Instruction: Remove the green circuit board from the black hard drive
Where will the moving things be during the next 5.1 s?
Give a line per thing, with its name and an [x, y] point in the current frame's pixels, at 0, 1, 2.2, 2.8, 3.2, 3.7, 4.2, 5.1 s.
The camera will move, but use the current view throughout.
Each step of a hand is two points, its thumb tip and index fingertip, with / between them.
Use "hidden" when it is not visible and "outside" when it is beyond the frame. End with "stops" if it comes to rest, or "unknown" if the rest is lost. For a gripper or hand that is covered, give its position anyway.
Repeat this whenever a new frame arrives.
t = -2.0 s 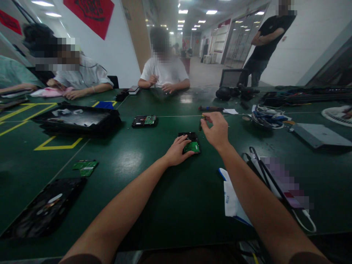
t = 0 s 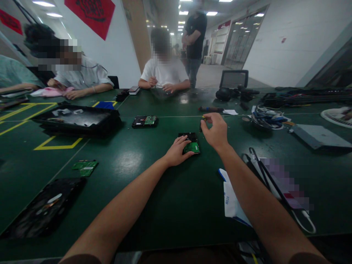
yellow and black screwdriver: [201, 125] [203, 124] [202, 122] [202, 122] [205, 120] [211, 131] [206, 137] [208, 135]
left hand: [194, 153]/[192, 141] [194, 153]/[192, 141] [194, 153]/[191, 141] [194, 153]/[191, 141] [194, 154]/[191, 140] [181, 140]/[183, 135] [176, 143]/[182, 135] [173, 146]/[179, 139]
right hand: [203, 121]/[203, 116] [203, 121]/[204, 116] [202, 126]/[201, 115] [199, 124]/[198, 116] [203, 121]/[204, 111] [208, 130]/[209, 129] [203, 137]/[204, 137] [205, 135]/[206, 136]

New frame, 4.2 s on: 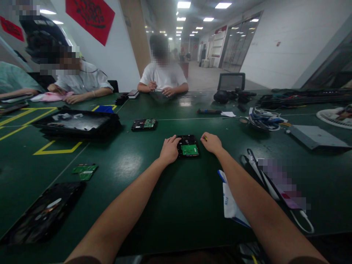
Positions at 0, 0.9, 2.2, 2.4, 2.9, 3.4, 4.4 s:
black hard drive with green circuit board: [188, 146] [187, 150] [187, 158] [188, 160] stops
yellow and black screwdriver: [205, 139] [206, 137] [207, 134] [203, 132] [191, 133] [201, 145] [211, 144]
left hand: [176, 145]/[181, 138] [172, 149]/[178, 141] [182, 175]/[179, 150] [190, 175]/[181, 153] [179, 142]/[177, 140] [186, 127]/[186, 127] [183, 142]/[183, 143]
right hand: [202, 139]/[202, 139] [203, 137]/[205, 138] [203, 136]/[206, 138] [199, 134]/[202, 136] [176, 135]/[183, 136] [186, 126]/[189, 129] [208, 128]/[207, 129]

